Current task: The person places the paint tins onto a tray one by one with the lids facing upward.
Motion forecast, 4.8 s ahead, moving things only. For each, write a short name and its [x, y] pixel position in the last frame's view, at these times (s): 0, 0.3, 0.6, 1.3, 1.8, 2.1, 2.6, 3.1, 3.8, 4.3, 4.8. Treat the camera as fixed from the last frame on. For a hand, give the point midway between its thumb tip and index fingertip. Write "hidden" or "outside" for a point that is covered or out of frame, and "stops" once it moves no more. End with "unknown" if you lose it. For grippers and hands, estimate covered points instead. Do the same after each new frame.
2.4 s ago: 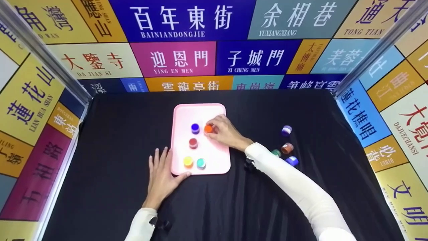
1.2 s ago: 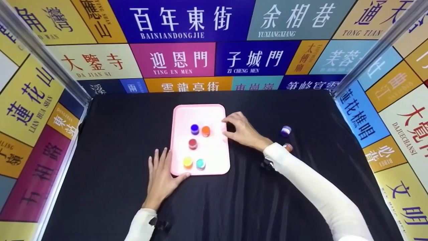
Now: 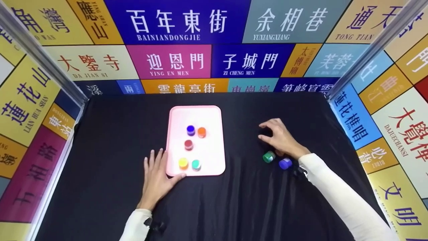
purple paint tin: [279, 133] [279, 133] [279, 133] [283, 134] [284, 135] [284, 135] [280, 133] [270, 133] [258, 132] [247, 134] [235, 133]
right hand: [263, 128] [268, 130] [272, 129] [283, 131] [285, 132] [286, 131] [284, 130] [274, 131] [259, 129] [250, 130] [239, 130]

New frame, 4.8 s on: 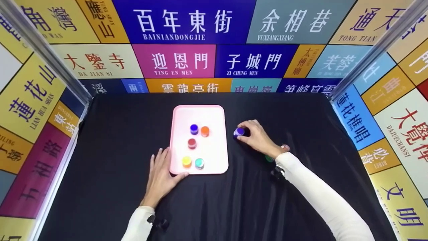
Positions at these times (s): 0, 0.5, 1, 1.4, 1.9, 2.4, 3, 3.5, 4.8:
purple paint tin: [239, 132] [232, 131] [224, 131] [218, 131] stops
right hand: [242, 129] [234, 129] [226, 129] [221, 129] [220, 129] [235, 127] [256, 130] [267, 140] [278, 154]

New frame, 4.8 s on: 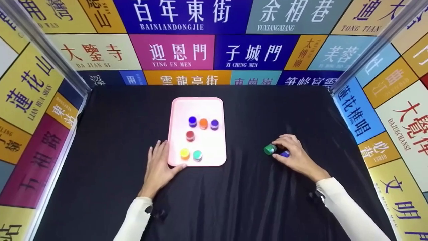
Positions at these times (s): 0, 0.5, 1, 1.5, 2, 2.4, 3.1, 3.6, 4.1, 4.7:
dark green paint tin: [270, 149] [268, 147] [267, 146] [266, 145] [262, 145] [254, 145] [242, 143] [229, 143] [219, 142] [209, 139]
right hand: [277, 147] [273, 144] [270, 144] [270, 144] [266, 143] [258, 142] [245, 141] [231, 141] [221, 139] [211, 136]

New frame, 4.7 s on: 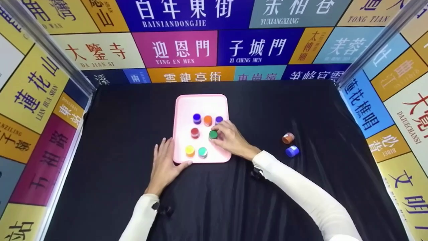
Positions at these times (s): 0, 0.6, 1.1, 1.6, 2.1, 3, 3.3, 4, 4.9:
right hand: [216, 133] [213, 133] [225, 132] [246, 129] [268, 128] [291, 141] [293, 144] [295, 152] [290, 149]

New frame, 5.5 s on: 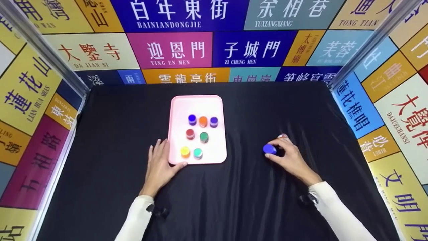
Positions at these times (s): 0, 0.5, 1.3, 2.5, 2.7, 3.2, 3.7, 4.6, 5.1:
blue paint tin: [270, 149] [251, 145] [229, 139] [216, 136] stops
right hand: [271, 147] [253, 143] [230, 138] [219, 134] [219, 134] [220, 135] [230, 132] [261, 132] [274, 134]

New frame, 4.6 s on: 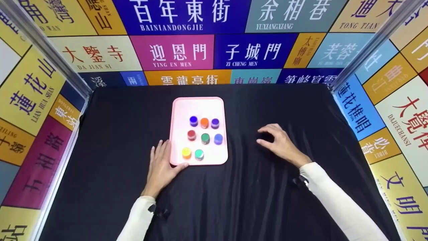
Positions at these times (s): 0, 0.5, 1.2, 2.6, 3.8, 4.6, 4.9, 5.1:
brown paint tin: [283, 140] [283, 140] [285, 142] [281, 141] [259, 143] [239, 145] [229, 148] [224, 150]
right hand: [262, 133] [275, 136] [284, 139] [284, 138] [263, 140] [242, 143] [232, 146] [226, 148]

